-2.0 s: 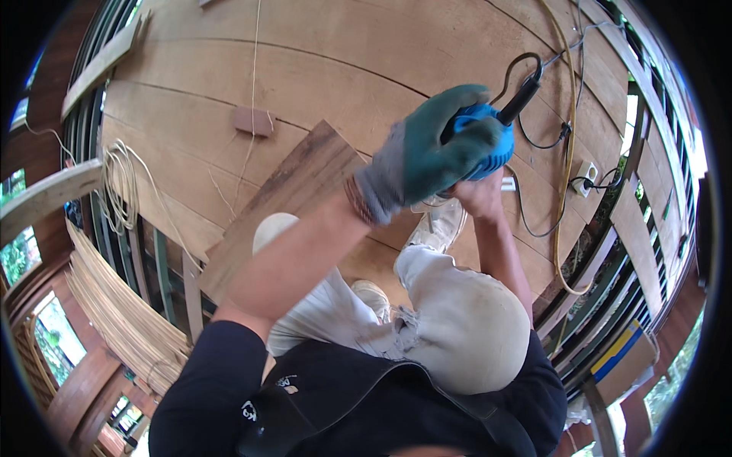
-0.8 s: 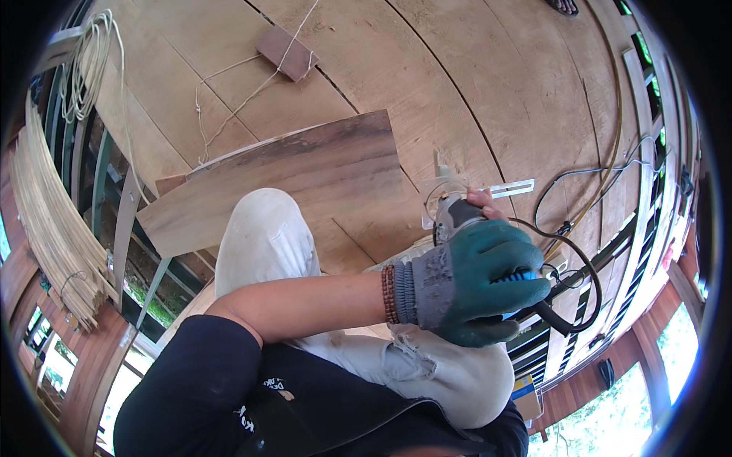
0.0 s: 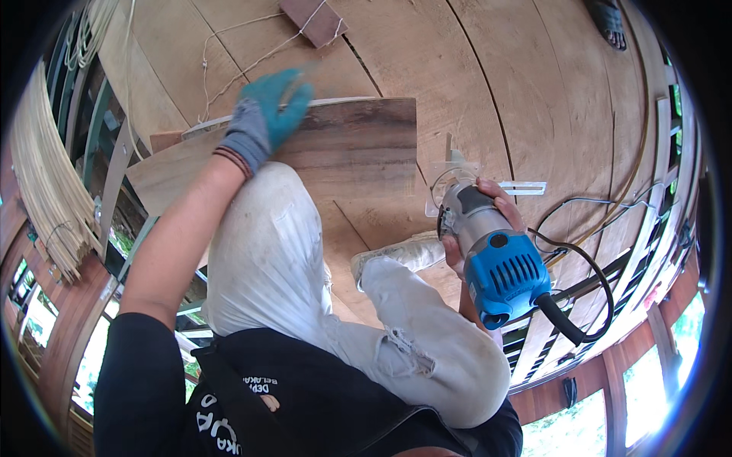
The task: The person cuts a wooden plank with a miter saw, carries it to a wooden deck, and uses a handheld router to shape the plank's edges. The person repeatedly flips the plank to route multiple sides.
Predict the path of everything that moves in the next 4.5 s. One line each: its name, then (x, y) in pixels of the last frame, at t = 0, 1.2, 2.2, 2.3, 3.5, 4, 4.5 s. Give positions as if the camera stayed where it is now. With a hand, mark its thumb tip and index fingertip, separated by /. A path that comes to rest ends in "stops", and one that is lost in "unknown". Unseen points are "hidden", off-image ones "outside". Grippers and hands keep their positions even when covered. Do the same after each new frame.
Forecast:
blue and silver handheld router: (492, 249) (462, 227) (469, 217) (468, 217) (462, 213) stops
left hand: (323, 90)/(313, 77) (322, 117)/(295, 105) (316, 121)/(297, 105) (316, 121)/(297, 105) (317, 118)/(297, 102) stops
right hand: (440, 236)/(503, 200) (411, 212)/(465, 171) (419, 203)/(471, 160) (419, 203)/(471, 160) (410, 199)/(463, 161) unknown

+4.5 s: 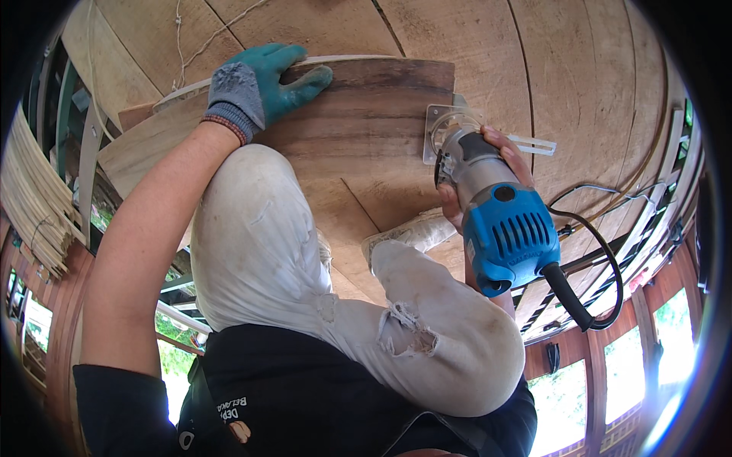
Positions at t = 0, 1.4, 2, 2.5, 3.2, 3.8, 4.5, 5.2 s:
blue and silver handheld router: (498, 210) (495, 211) (498, 205) (499, 201) (501, 192) (505, 182) (518, 168) (523, 156)
dark brown wooden plank: (292, 126) (286, 133) (288, 132) (289, 131) (289, 130) (288, 130) (284, 131) (278, 137)
right hand: (436, 186)/(509, 148) (436, 190)/(514, 151) (441, 188)/(511, 148) (436, 183)/(513, 142) (441, 175)/(514, 130) (442, 165)/(516, 120) (449, 150)/(524, 103) (453, 138)/(529, 90)

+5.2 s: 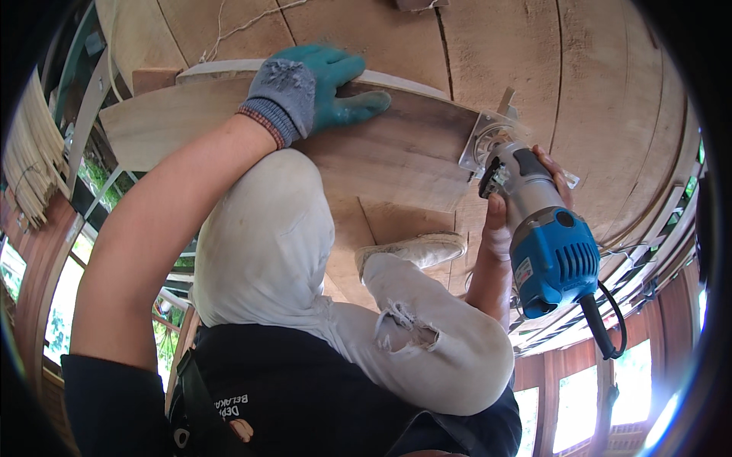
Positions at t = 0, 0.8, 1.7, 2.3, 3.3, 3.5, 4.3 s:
blue and silver handheld router: (541, 228) (545, 222) (551, 217) (557, 211) (554, 214) (550, 220) (538, 229)
right hand: (488, 197)/(562, 172) (494, 194)/(566, 168) (501, 190)/(569, 160) (502, 184)/(575, 158) (502, 188)/(572, 161) (498, 195)/(568, 165) (486, 205)/(557, 179)

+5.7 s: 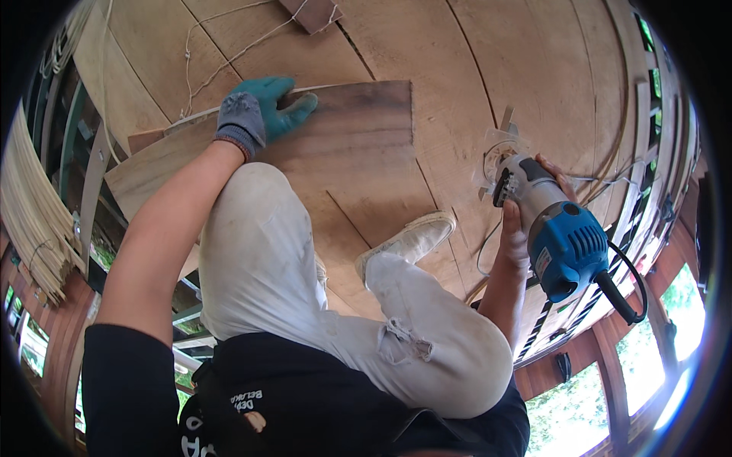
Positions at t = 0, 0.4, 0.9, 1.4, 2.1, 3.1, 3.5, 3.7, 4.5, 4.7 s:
blue and silver handheld router: (552, 226) (525, 303) (476, 264) (468, 254) (460, 253) (457, 251) (455, 250) (456, 249) stops
dark brown wooden plank: (278, 143) (272, 141) (279, 146) (286, 151) (293, 153) stops
left hand: (312, 99)/(283, 101) (311, 83)/(286, 78) (321, 82)/(301, 83) (321, 86)/(301, 91) stops
right hand: (503, 200)/(561, 174) (481, 284)/(538, 256) (428, 249)/(479, 217) (422, 247)/(471, 207) (418, 245)/(465, 209) unknown

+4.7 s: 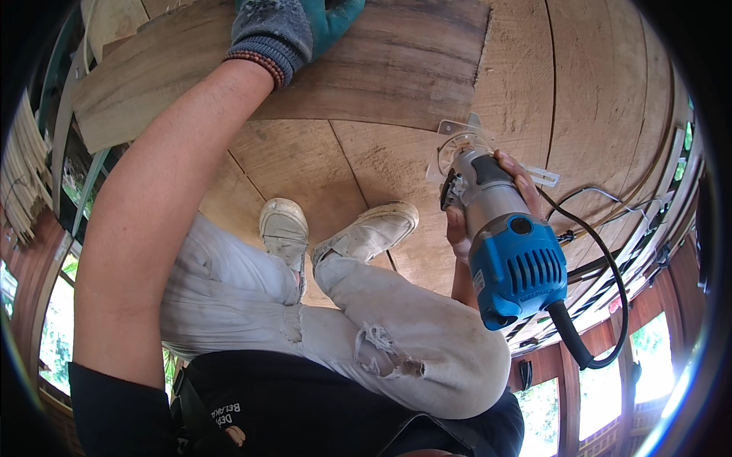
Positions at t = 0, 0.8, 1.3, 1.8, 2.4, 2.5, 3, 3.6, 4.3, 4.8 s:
blue and silver handheld router: (507, 233) (512, 225) (517, 223) (520, 219) (525, 215) (525, 213) (528, 204) (537, 201) (544, 182) (549, 174)
dark brown wooden plank: (301, 66) (301, 64) (302, 63) (301, 62) (302, 62) (302, 61) (301, 62) (298, 63) (291, 56) (289, 57)
right hand: (444, 207)/(526, 175) (451, 199)/(529, 166) (449, 192)/(537, 162) unknown

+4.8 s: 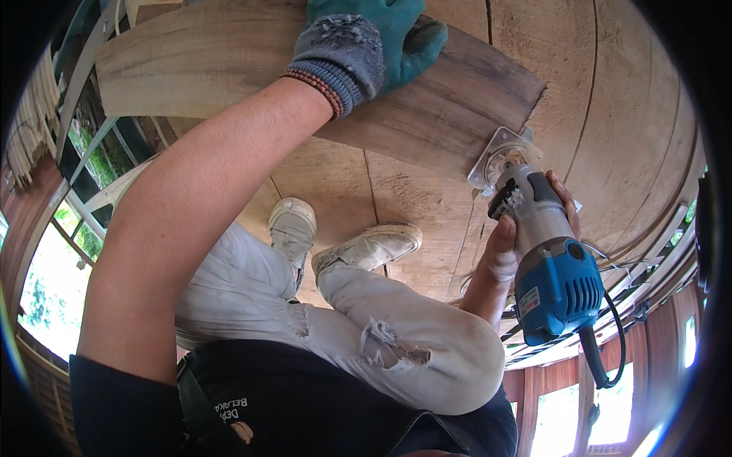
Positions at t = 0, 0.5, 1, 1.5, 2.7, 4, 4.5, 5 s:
blue and silver handheld router: (548, 251) (557, 243) (567, 237) (581, 223) (617, 184) (541, 315) (506, 301) (501, 290)
dark brown wooden plank: (345, 78) (347, 76) (346, 75) (339, 71) (319, 68) hidden (339, 61) (345, 77)
right hand: (495, 216)/(572, 202) (513, 209)/(576, 190) (525, 198)/(581, 179) (538, 183)/(590, 160) (576, 134)/(616, 117) (527, 290)/(565, 290) (476, 272)/(536, 264) (458, 258)/(526, 245)

